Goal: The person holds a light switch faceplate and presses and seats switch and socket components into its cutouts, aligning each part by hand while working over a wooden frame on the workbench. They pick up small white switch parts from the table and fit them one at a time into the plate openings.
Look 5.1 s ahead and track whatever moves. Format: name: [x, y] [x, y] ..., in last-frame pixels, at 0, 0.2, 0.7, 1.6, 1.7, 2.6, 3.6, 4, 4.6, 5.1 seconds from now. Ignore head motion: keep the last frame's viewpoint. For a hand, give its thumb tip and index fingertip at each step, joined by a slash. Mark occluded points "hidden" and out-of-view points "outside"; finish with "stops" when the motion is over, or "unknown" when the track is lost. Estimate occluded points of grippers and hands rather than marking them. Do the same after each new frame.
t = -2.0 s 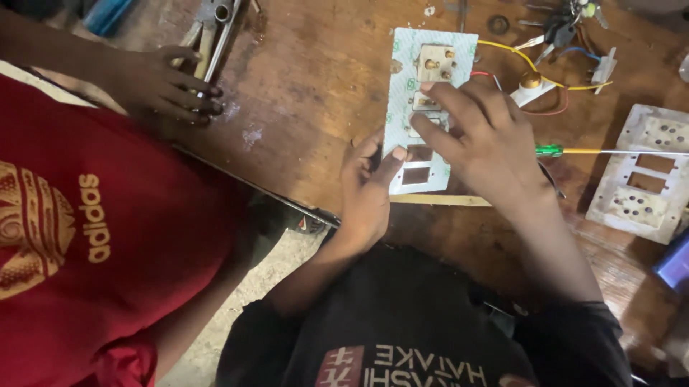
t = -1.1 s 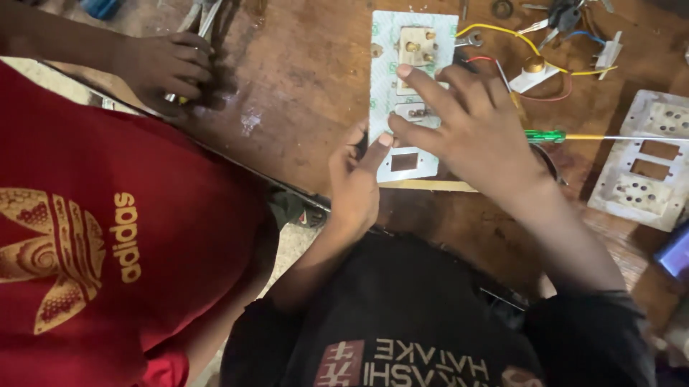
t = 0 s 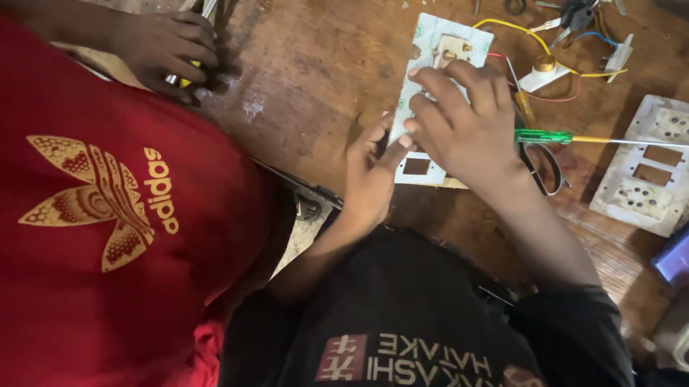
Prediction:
white switch faceplate with green print: [439, 99] [432, 90] [435, 93] [437, 96] [434, 93] [452, 79] [449, 88] [446, 66] [441, 83] [429, 83]
left hand: [407, 136]/[410, 116] [403, 135]/[405, 114] [404, 139]/[402, 112] [407, 141]/[407, 112] [407, 140]/[406, 113] [418, 140]/[418, 111] [419, 140]/[419, 105] [410, 153]/[412, 109] [414, 153]/[411, 111] [408, 145]/[406, 109]
right hand: [408, 115]/[422, 104] [416, 120]/[420, 109] [418, 117]/[425, 110] [420, 114]/[424, 107] [419, 117]/[422, 108] [430, 118]/[434, 106] [432, 124]/[439, 105] [430, 115]/[440, 102] [426, 126]/[432, 104] [421, 111]/[427, 104]

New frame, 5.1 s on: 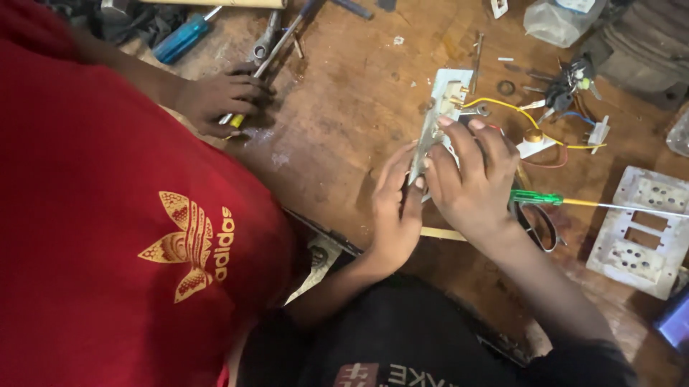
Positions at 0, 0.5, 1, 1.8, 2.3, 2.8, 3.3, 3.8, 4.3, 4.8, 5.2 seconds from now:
white switch faceplate with green print: [439, 131] [440, 136] [445, 135] [437, 125] [442, 125] [447, 130] [454, 139] [476, 169] [470, 176] [470, 183] [471, 186]
left hand: [420, 181]/[420, 150] [420, 184]/[418, 151] [421, 181]/[419, 151] [420, 171]/[417, 140] [419, 172]/[417, 145] [425, 175]/[424, 146] [426, 172]/[429, 147] [441, 179]/[446, 170] [443, 190]/[443, 178] [441, 197]/[445, 189] [442, 198]/[441, 185]
right hand: [432, 153]/[437, 147] [433, 171]/[426, 150] [432, 162]/[433, 147] [429, 151]/[434, 137] [429, 160]/[419, 142] [438, 155]/[428, 137] [454, 174]/[443, 158] [499, 211]/[507, 171] [475, 211]/[496, 172] [479, 217]/[496, 181] [478, 218]/[496, 183]

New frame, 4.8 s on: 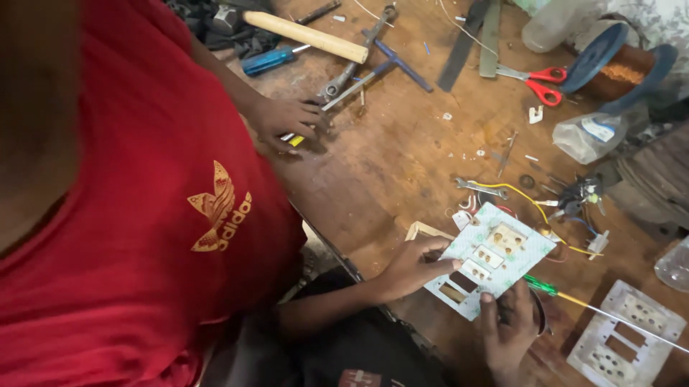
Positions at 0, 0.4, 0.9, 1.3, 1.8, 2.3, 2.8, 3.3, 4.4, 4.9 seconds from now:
white switch faceplate with green print: [488, 260] [488, 263] [474, 254] [479, 220] [442, 160] [439, 180] [444, 180] [483, 209] [497, 241] [495, 237]
small white switch module: [555, 243] [555, 243] [555, 243] [555, 243] [555, 243] [555, 243] [555, 243] [552, 248] [470, 266] [453, 267]
small white switch module: [462, 219] [462, 219] [462, 219] [462, 219] [462, 219] [495, 240] [527, 258] [502, 270] stops
left hand: [458, 265]/[462, 258] [459, 266]/[460, 254] [451, 253]/[454, 236] [450, 239]/[461, 205] [425, 196]/[421, 163] [424, 208]/[416, 180] [425, 211]/[417, 177] [443, 232]/[453, 206] [454, 249]/[461, 223] [444, 248]/[453, 229]
right hand: [488, 294]/[511, 266] [487, 295]/[511, 267] [487, 292]/[506, 260] [516, 301]/[524, 278] [512, 303]/[515, 289] [497, 252]/[506, 237] [529, 263]/[524, 250] [558, 260]/[563, 238] [478, 279]/[492, 275] [463, 278]/[460, 266]

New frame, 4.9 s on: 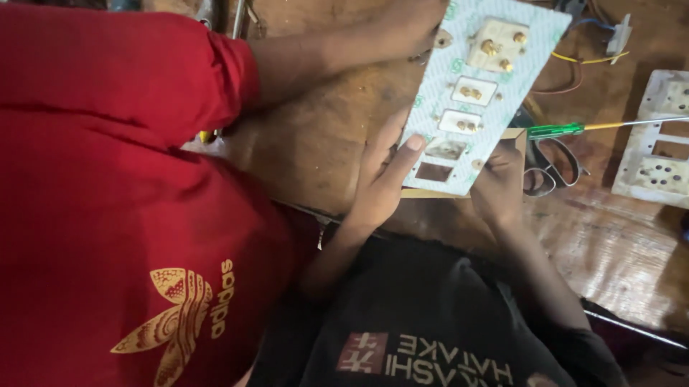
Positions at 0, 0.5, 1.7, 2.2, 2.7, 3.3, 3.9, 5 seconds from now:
white switch faceplate with green print: [477, 95] [475, 97] [480, 97] [471, 102] [467, 106] [464, 106] [464, 109] [357, 84]
small white switch module: [446, 148] [451, 146] [457, 139] [458, 147] [457, 150] [462, 147] [463, 147] [376, 121]
left hand: [418, 139]/[424, 108] [429, 134]/[430, 100] [434, 143]/[430, 102] [445, 157]/[442, 118] [446, 159]/[440, 116] [453, 158]/[451, 120] [455, 159]/[453, 124] [369, 135]/[360, 106]
right hand: [464, 153]/[456, 141] [482, 149]/[469, 138] [487, 152]/[496, 117] [487, 154]/[492, 122] [480, 157]/[492, 121] [493, 148]/[499, 112] [496, 148]/[499, 113] [485, 151]/[478, 143]

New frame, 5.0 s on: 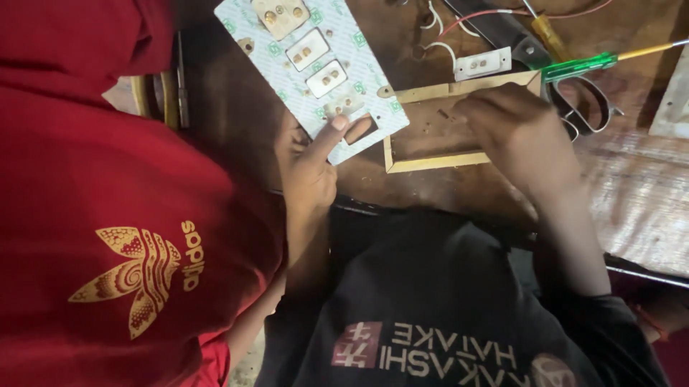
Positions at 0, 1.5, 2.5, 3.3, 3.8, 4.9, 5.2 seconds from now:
white switch faceplate with green print: [314, 65] [419, 83] [422, 89] [436, 81] [445, 98] [339, 93] [334, 97]
small white switch module: [342, 104] [425, 136] [427, 146] [428, 136] hidden [383, 132] [382, 137]
left hand: [339, 121]/[324, 88] [416, 149]/[397, 96] [421, 152]/[399, 93] [414, 145]/[378, 98] [437, 162]/[438, 128] [397, 140]/[393, 119] [395, 145]/[386, 124]
right hand: [476, 113]/[467, 106] [463, 138]/[441, 106] [476, 148]/[437, 124] [457, 142]/[446, 124] [467, 142]/[461, 126] [554, 88]/[551, 69] [471, 125]/[467, 119]

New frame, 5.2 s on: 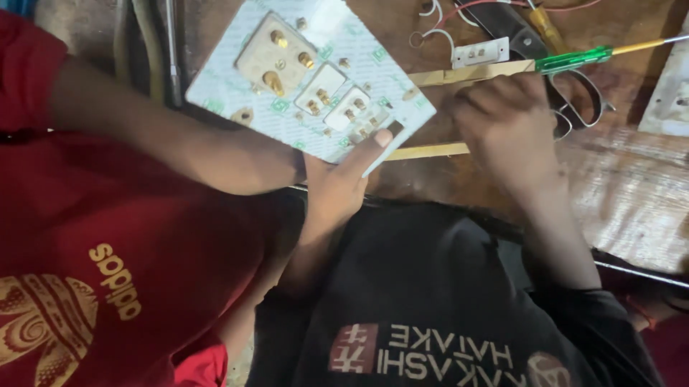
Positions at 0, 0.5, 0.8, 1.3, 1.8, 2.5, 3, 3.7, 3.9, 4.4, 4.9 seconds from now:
white switch faceplate with green print: [314, 82] [388, 80] [420, 103] [449, 106] [465, 111] [395, 83] [376, 77] [426, 82] [424, 81] [442, 83] [411, 82]
small white switch module: [368, 127] hidden hidden hidden hidden [424, 135] [412, 128] [444, 142] [440, 140] [447, 143] [429, 138]
left hand: [382, 136]/[371, 112] [413, 141]/[405, 113] [404, 151]/[392, 119] [420, 153]/[407, 121] [431, 150]/[420, 118] [433, 152]/[429, 111] [426, 148]/[425, 106] [438, 153]/[442, 132] [440, 152]/[442, 125] [444, 159]/[446, 136] [436, 151]/[436, 123]
right hand: [460, 113]/[456, 107] [468, 117]/[460, 109] [459, 132]/[465, 131] [459, 124]/[475, 115] [469, 121]/[484, 111] [475, 120]/[486, 109] [448, 125]/[461, 119] [449, 127]/[475, 115] [464, 137]/[489, 119] [448, 145]/[478, 114] [448, 127]/[464, 106]

